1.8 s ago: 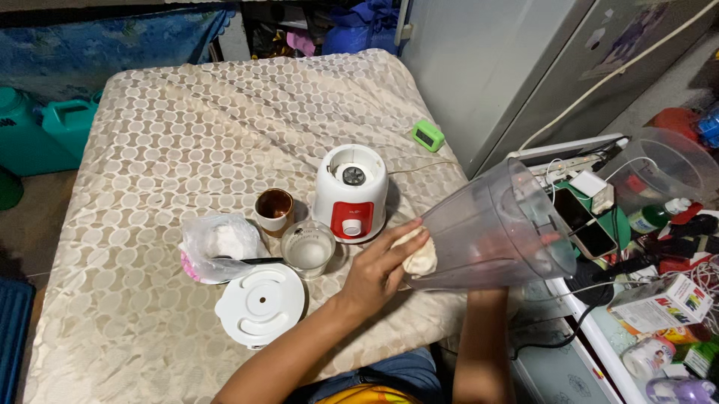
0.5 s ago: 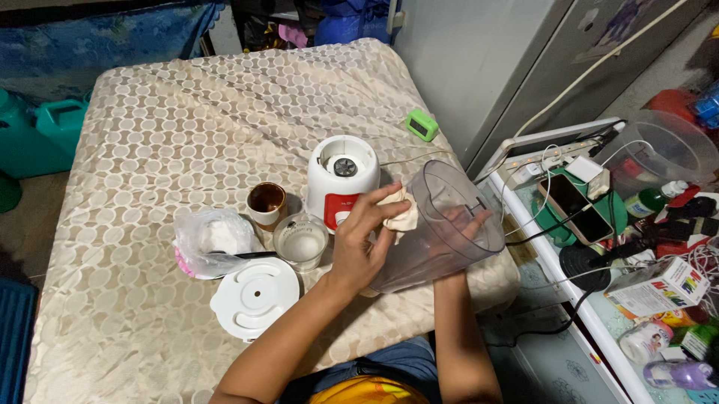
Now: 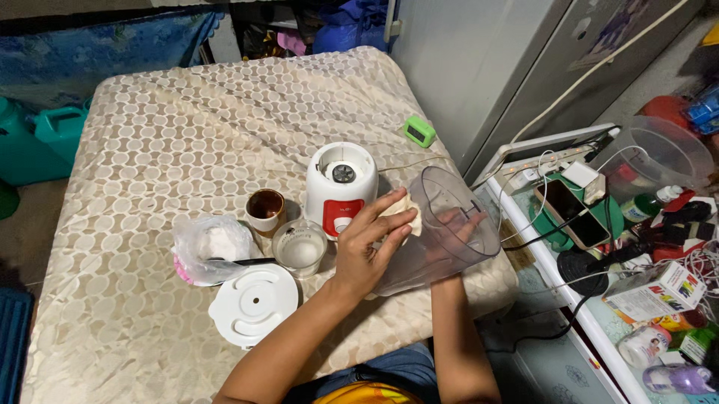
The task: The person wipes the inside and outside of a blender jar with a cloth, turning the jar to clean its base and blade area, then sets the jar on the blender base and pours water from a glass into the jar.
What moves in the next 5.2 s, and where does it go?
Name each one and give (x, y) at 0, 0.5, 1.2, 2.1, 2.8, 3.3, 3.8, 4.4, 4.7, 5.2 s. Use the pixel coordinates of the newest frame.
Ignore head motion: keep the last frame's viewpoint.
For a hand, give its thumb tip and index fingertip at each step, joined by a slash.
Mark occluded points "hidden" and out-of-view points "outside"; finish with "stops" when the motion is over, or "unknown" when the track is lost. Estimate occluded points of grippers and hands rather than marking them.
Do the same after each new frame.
clear plastic blender jar: (429, 236) (419, 237) (416, 231) (415, 223) (418, 222) (418, 219) (410, 220) stops
crumpled cream cloth: (402, 215) (381, 216) (373, 225) (397, 195) (400, 204) (405, 211) (387, 227) (374, 241) (384, 232) (387, 235)
left hand: (407, 229)/(411, 212) (383, 225)/(388, 213) (378, 227)/(381, 215) (399, 209)/(399, 193) (402, 216)/(402, 200) (404, 226)/(403, 212) (391, 238)/(390, 224) (378, 247)/(377, 234) (387, 239)/(387, 226) (390, 245)/(391, 232)
right hand: (445, 217)/(462, 211) (477, 220)/(450, 210) (477, 221)/(454, 209) (479, 222)/(456, 209) (482, 226)/(462, 212) (479, 228)/(453, 219) (475, 235)/(456, 229) (470, 245)/(454, 246) (462, 249)/(454, 242) (456, 245)/(450, 244)

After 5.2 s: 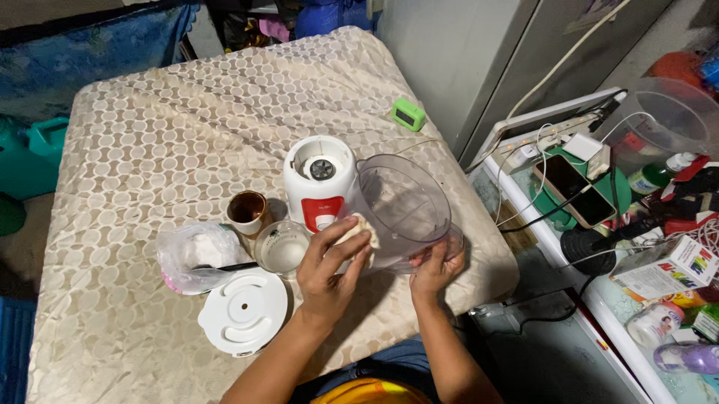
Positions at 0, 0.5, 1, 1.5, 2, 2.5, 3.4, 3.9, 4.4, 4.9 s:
clear plastic blender jar: (397, 217) (396, 214) (393, 213) (388, 206) (362, 200) (361, 219) (377, 233) (378, 248) (374, 228) (379, 219)
crumpled cream cloth: (361, 237) (353, 236) (353, 239) (333, 221) (275, 205) hidden hidden hidden hidden hidden
left hand: (366, 246)/(363, 234) (360, 245)/(359, 232) (360, 244)/(358, 232) (340, 228)/(336, 216) (286, 199)/(286, 186) (291, 198)/(298, 187) (324, 215)/(323, 202) (330, 210)/(334, 197) (325, 213)/(328, 198) (317, 189)/(322, 175)
right hand: (443, 237)/(439, 236) (445, 231)/(445, 232) (444, 229)/(439, 234) (463, 227)/(449, 222) (454, 204)/(436, 192) (454, 205)/(436, 184) (473, 196)/(446, 168) (486, 220)/(452, 179) (473, 201)/(445, 166) (475, 186)/(444, 164)

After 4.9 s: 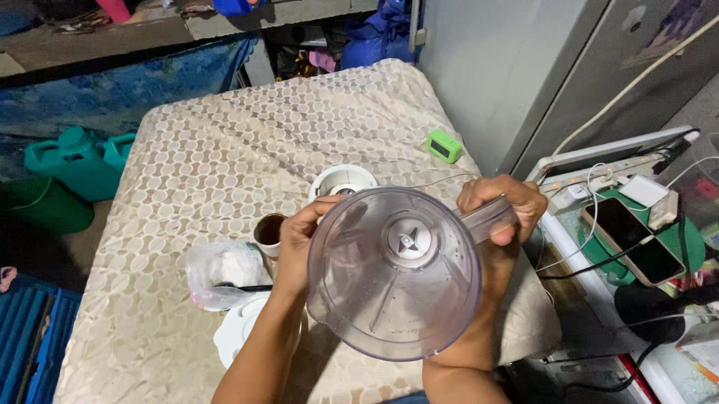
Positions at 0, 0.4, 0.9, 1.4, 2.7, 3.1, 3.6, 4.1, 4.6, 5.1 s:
clear plastic blender jar: (398, 266) (394, 272) (401, 289) (395, 301) (399, 309) (409, 272) (431, 278) (428, 251) (420, 258) (429, 181)
crumpled cream cloth: hidden hidden hidden (359, 212) (391, 225) (350, 204) (350, 240) hidden hidden hidden
left hand: (341, 224)/(347, 210) (340, 214)/(348, 203) (359, 243)/(362, 221) (356, 214)/(368, 208) (400, 229)/(411, 227) (368, 221)/(376, 205) (363, 249)/(363, 222) (361, 239)/(361, 218) (389, 238)/(395, 229) (369, 234)/(366, 211)
right hand: (504, 243)/(473, 211) (502, 252)/(469, 220) (504, 255)/(464, 219) (501, 261)/(461, 226) (496, 244)/(457, 218) (518, 235)/(480, 212) (572, 287)/(524, 223) (542, 290)/(537, 229) (508, 243)/(533, 231) (540, 221)/(536, 202)

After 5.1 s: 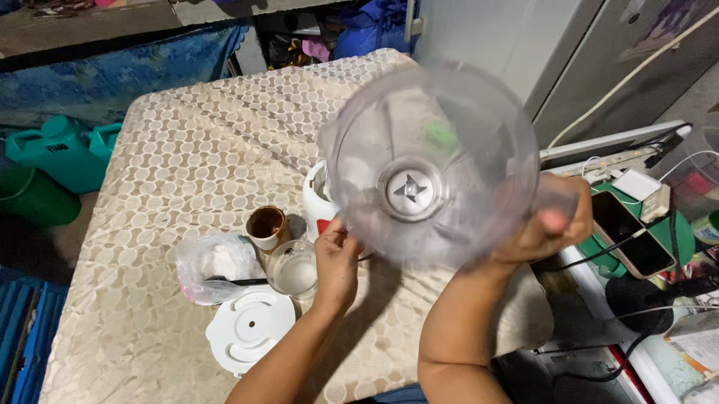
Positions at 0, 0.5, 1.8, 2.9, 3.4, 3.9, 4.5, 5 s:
clear plastic blender jar: (427, 171) (484, 114) (452, 108) (453, 104) (452, 106) (444, 104) (404, 125) (390, 130)
crumpled cream cloth: hidden (369, 221) (336, 193) (353, 192) (353, 191) (342, 188) (304, 205) (298, 215)
left hand: (364, 225)/(361, 201) (358, 225)/(359, 203) (340, 212)/(341, 186) (356, 199)/(352, 183) (357, 203)/(354, 190) (348, 200)/(344, 188) (314, 208)/(309, 198) (311, 222)/(300, 212)
right hand: (539, 211)/(535, 193) (613, 149)/(560, 153) (558, 132)/(522, 143) (564, 135)/(527, 146) (562, 138)/(524, 149) (557, 136)/(518, 147) (514, 132)/(486, 144) (493, 139)/(471, 149)

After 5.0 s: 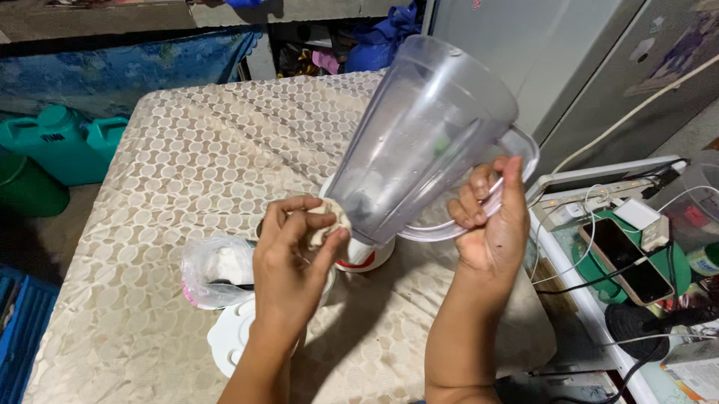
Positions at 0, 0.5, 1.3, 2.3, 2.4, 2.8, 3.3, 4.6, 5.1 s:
clear plastic blender jar: (420, 146) (427, 144) (424, 141) (433, 139) (434, 139) (441, 135) (445, 133) (452, 138) (451, 137)
crumpled cream cloth: (327, 223) (333, 221) (352, 226) (331, 211) (336, 212) (335, 212) (347, 211) (356, 230) (359, 245)
left hand: (341, 231)/(330, 220) (343, 231)/(336, 218) (357, 238)/(353, 224) (339, 218)/(335, 207) (342, 221)/(340, 211) (344, 217)/(340, 207) (351, 218)/(348, 208) (364, 243)/(360, 229) (361, 259)/(359, 245)
right hand: (522, 162)/(499, 170) (534, 163)/(510, 169) (526, 160)/(502, 168) (537, 161)/(512, 167) (536, 161)/(512, 168) (546, 162)/(518, 169) (549, 161)/(521, 169) (543, 154)/(520, 167) (542, 153)/(519, 167)

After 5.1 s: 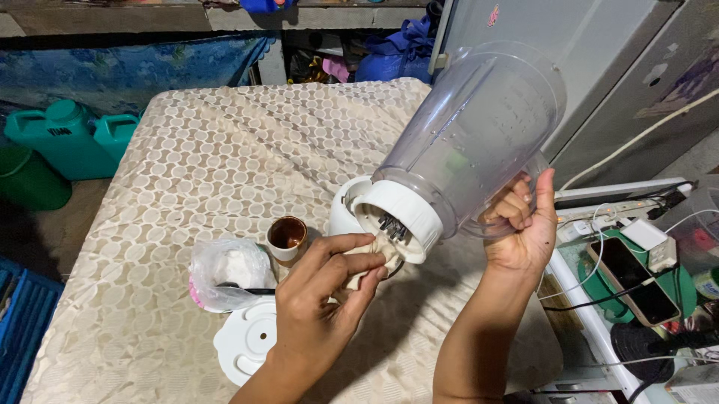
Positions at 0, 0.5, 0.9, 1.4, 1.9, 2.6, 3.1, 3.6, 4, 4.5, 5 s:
clear plastic blender jar: (464, 149) (469, 146) (469, 146) (472, 151) (475, 148) (481, 147) (478, 148) stops
crumpled cream cloth: (375, 255) (374, 243) (399, 259) (397, 246) (363, 211) (389, 237) (365, 216) (386, 231) (377, 234) (383, 239) (374, 235)
left hand: (376, 269)/(376, 254) (380, 260)/(379, 242) (398, 276)/(404, 258) (390, 265)/(396, 241) (363, 240)/(376, 209) (384, 257)/(394, 234) (364, 238)/(371, 209) (372, 256)/(385, 227) (376, 257)/(389, 229) (383, 259)/(392, 233) (380, 255)/(388, 231)
right hand: (555, 169)/(533, 182) (561, 170)/(538, 181) (562, 173)/(538, 183) (564, 175)/(542, 186) (570, 178)/(544, 187) stops

